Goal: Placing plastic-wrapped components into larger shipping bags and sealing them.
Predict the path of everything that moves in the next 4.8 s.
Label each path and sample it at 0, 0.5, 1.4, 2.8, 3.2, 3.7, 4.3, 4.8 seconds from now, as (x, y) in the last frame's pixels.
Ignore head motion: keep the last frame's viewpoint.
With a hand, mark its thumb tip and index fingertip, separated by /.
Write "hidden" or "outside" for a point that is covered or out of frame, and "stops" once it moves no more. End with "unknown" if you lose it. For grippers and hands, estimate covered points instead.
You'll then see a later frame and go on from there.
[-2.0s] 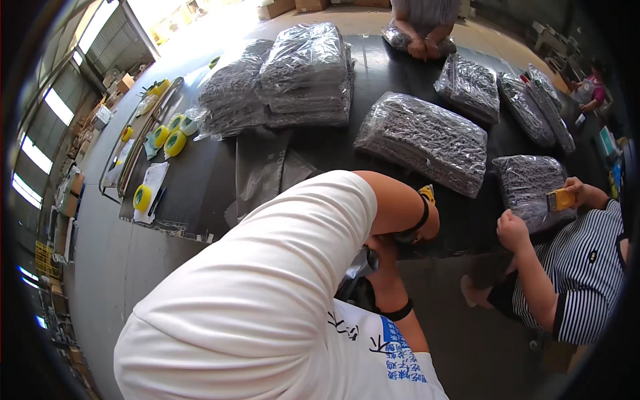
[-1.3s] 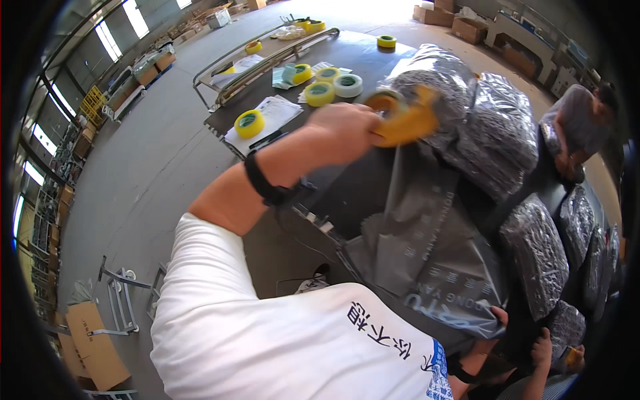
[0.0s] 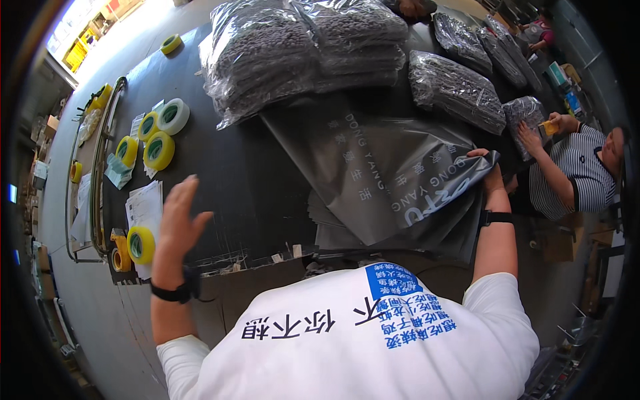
gray plastic shipping bag: (375, 175) (404, 158) (402, 139) (361, 115) (322, 137) (250, 132) (238, 169) (251, 158)
bunch of gray shipping bags: (410, 238) (495, 205) (485, 214) (410, 178) (428, 219) (477, 228) (432, 129) (455, 125)
left hand: (206, 216)/(195, 180) (407, 181)/(389, 148) (451, 182)/(434, 138) (340, 161)/(339, 140) (308, 183)/(306, 166) (214, 163)/(220, 146) (226, 215)/(225, 197) (260, 215)/(255, 202)
right hand: (474, 159)/(469, 155) (458, 166)/(458, 158) (455, 157)/(456, 137) (450, 132)/(441, 128) (463, 151)/(455, 138) (547, 174)/(543, 148) (489, 103)/(474, 106) (489, 138)/(486, 119)

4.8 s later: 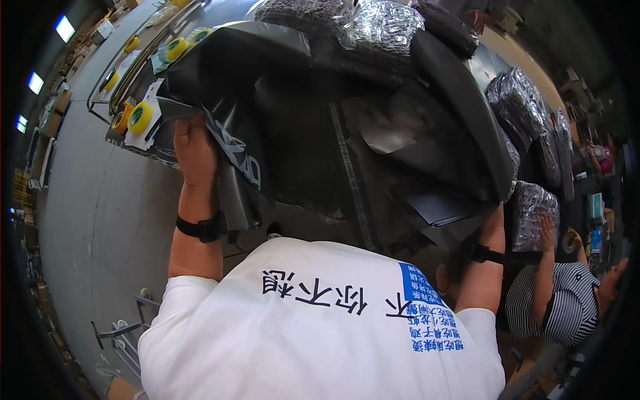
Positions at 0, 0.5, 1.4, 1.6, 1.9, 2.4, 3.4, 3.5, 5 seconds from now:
gray plastic shipping bag: (240, 90) (359, 109) (283, 135) (261, 131) (265, 119) (213, 112) (248, 131) (226, 126) (226, 138)
bunch of gray shipping bags: (435, 150) (438, 159) (447, 140) (467, 128) (463, 131) stops
gray plastic shipping bag: hidden hidden (388, 183) (379, 176) (375, 175) (366, 166) stops
left hand: (196, 113)/(202, 106) (303, 128)/(319, 109) (287, 151)/(297, 132) (244, 125)/(249, 103) (230, 112)/(229, 99) (291, 161)/(305, 149) (234, 164)/(244, 149) (222, 146)/(230, 133) (293, 193)/(282, 157)
right hand: (484, 201)/(492, 182) (496, 197)/(499, 179) (433, 181)/(457, 164) (453, 181)/(469, 158) (428, 198)/(447, 184) (388, 191)/(408, 148) (434, 183)/(443, 165) (439, 186)/(445, 168) (328, 186)/(333, 170)

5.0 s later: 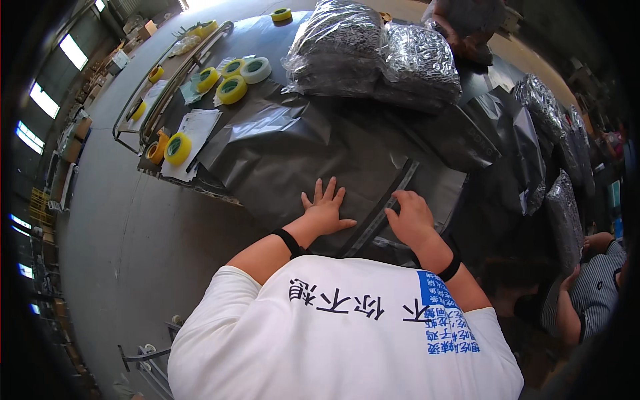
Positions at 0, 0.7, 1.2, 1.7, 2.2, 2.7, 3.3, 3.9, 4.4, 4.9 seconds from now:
gray plastic shipping bag: (305, 170) (269, 166) (269, 166) (269, 166) (269, 166) (269, 166) (274, 191) (275, 172) (267, 179) (268, 183)
plastic-wrapped gray chenille mat: (340, 32) (344, 24) (379, 72) (369, 176) (366, 162) (379, 167) (394, 188) (396, 217) (408, 214) (406, 215)
left hand: (353, 220)/(339, 186) (323, 34)/(323, 46) (351, 96)/(364, 94) (357, 214)/(363, 219) (403, 213)/(404, 199) (359, 223)/(355, 205) (357, 227)/(348, 208) (327, 193)/(328, 196) (323, 217)/(310, 202) (311, 220)/(310, 219)
right hand: (389, 212)/(393, 197) (399, 232)/(405, 216) (420, 197)/(431, 179) (411, 182)/(424, 175) (377, 203)/(400, 168) (406, 193)/(415, 166) (431, 222)/(439, 178) (451, 265)/(453, 221) (460, 259)/(462, 218) (462, 260)/(465, 221)

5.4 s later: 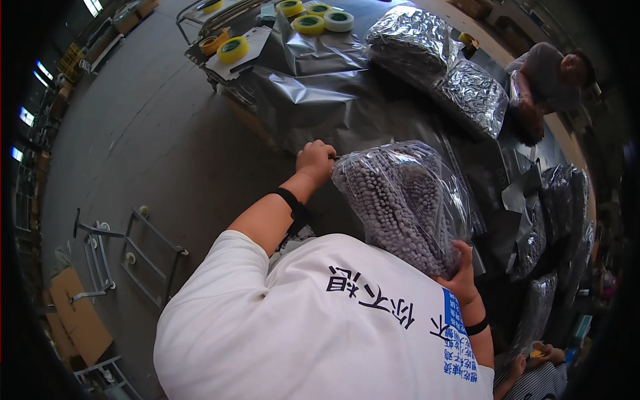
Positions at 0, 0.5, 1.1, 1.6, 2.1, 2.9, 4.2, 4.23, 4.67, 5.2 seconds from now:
gray plastic shipping bag: (315, 100) (323, 79) (333, 82) (327, 68) (304, 68) (307, 94) (355, 92) (356, 96) (340, 68) (352, 59)
plastic-wrapped gray chenille mat: (405, 205) (369, 199) (364, 199) (376, 191) (382, 197) (385, 190) (356, 177) (357, 180) (351, 151) outside
left hand: (335, 158)/(332, 155) (327, 120)/(327, 126) (342, 118)/(342, 116) (335, 131)/(346, 127) (329, 146)/(341, 138) (293, 191)/(286, 155) (298, 170)/(304, 158) (295, 176)/(302, 164) (300, 147)/(312, 145) outside
right hand: (434, 277)/(453, 243) (420, 265)/(416, 235) (417, 262)/(411, 229) (414, 261)/(431, 217) (407, 171)/(429, 134) (409, 166)/(407, 160) (423, 161)/(416, 160) (422, 167)/(417, 166) (391, 127)/(384, 120) (503, 23)/(500, 30)

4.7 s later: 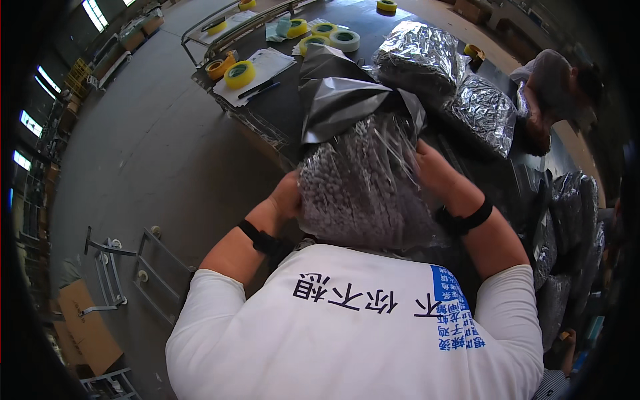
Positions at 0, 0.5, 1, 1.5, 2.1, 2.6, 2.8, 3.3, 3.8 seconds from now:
gray plastic shipping bag: (350, 105) (354, 91) (365, 42) (366, 111) (370, 172) (363, 160) (361, 160) (370, 155) (362, 153)
plastic-wrapped gray chenille mat: (362, 180) (398, 11) hidden hidden hidden hidden hidden hidden hidden
left hand: (312, 180)/(323, 177) (218, 11)/(241, 7) outside (208, 184)/(214, 163) (340, 109)/(316, 88) (321, 106)/(292, 89) (358, 93)/(351, 70) unknown
right hand: (400, 153)/(393, 146) (508, 40)/(506, 48) outside (543, 162)/(538, 150) (417, 201)/(441, 176) (417, 193)/(431, 166) (363, 161)/(364, 134) (365, 170)/(387, 146) (372, 119)/(372, 96)

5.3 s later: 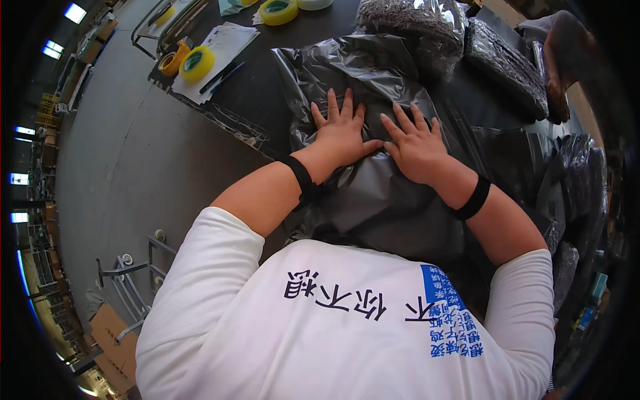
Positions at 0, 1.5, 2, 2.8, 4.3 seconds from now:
gray plastic shipping bag: (370, 150) (370, 187) (367, 194) (371, 198) (371, 177)
left hand: (379, 145)/(360, 104) (324, 261)/(320, 242) (324, 285)/(326, 281) (306, 260)/(311, 261) (304, 242)/(326, 233)

